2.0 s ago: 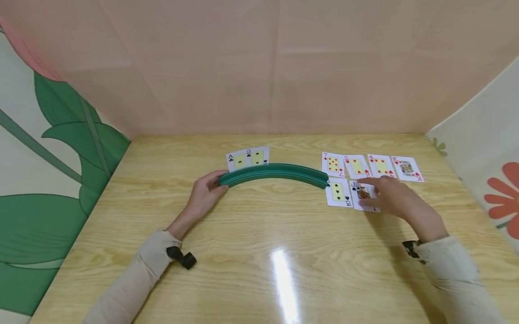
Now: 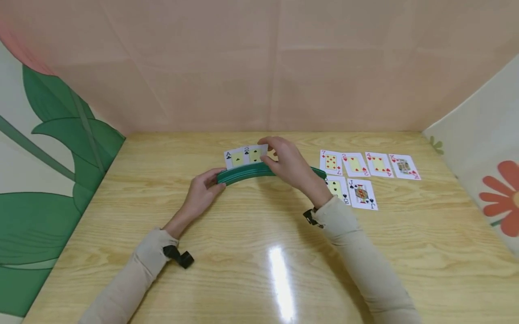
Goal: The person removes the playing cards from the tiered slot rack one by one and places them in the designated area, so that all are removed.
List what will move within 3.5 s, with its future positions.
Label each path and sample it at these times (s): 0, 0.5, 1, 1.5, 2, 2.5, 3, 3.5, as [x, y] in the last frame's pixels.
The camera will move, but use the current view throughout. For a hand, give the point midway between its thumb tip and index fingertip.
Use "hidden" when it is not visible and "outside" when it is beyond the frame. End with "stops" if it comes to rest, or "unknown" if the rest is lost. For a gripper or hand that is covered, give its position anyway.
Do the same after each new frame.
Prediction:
two of spades playing card: hidden [256, 159] [255, 159] [256, 158] [256, 158] [260, 155] [261, 150] [274, 154]

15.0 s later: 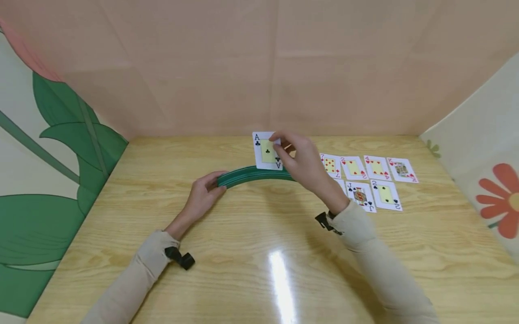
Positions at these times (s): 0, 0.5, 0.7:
ace of clubs playing card: [268, 151] [285, 153] [293, 156]
right hand: [281, 144] [300, 147] [308, 150]

